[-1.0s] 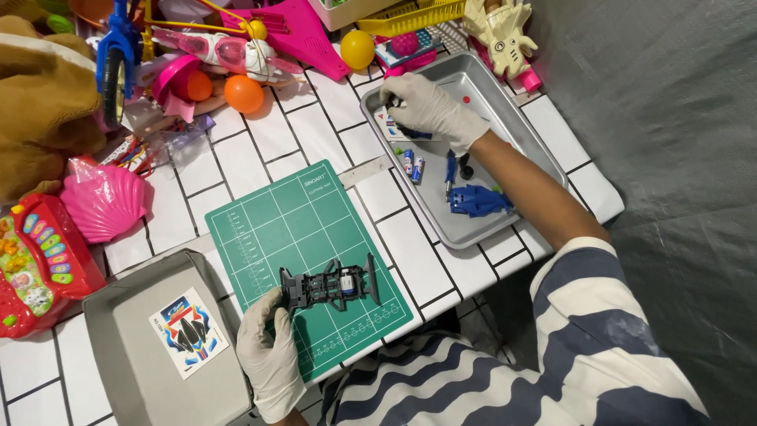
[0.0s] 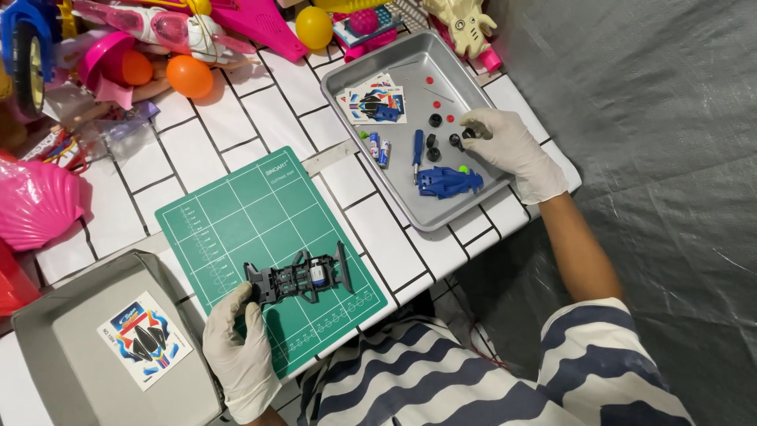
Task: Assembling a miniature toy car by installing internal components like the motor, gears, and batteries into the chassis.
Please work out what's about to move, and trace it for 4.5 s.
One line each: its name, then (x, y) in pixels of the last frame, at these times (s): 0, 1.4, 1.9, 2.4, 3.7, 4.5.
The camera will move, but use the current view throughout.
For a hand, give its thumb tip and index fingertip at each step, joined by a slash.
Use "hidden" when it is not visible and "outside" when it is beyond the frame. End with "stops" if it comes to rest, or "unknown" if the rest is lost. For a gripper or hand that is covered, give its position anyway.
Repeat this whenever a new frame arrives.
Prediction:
black toy wheel: (455, 141) hidden hidden hidden (402, 216) (337, 281)
small black plastic clip: (470, 134) hidden hidden hidden (455, 158) (455, 158)
left hand: (251, 302)/(244, 287) (252, 301)/(244, 286) (239, 296)/(235, 284) (238, 296)/(232, 283) (333, 306)/(321, 287) (343, 290)/(333, 269)
right hand: (464, 143)/(457, 122) (474, 161)/(446, 135) (463, 166)/(440, 139) (470, 157)/(437, 139) (402, 223)/(393, 209) (445, 98)/(436, 89)

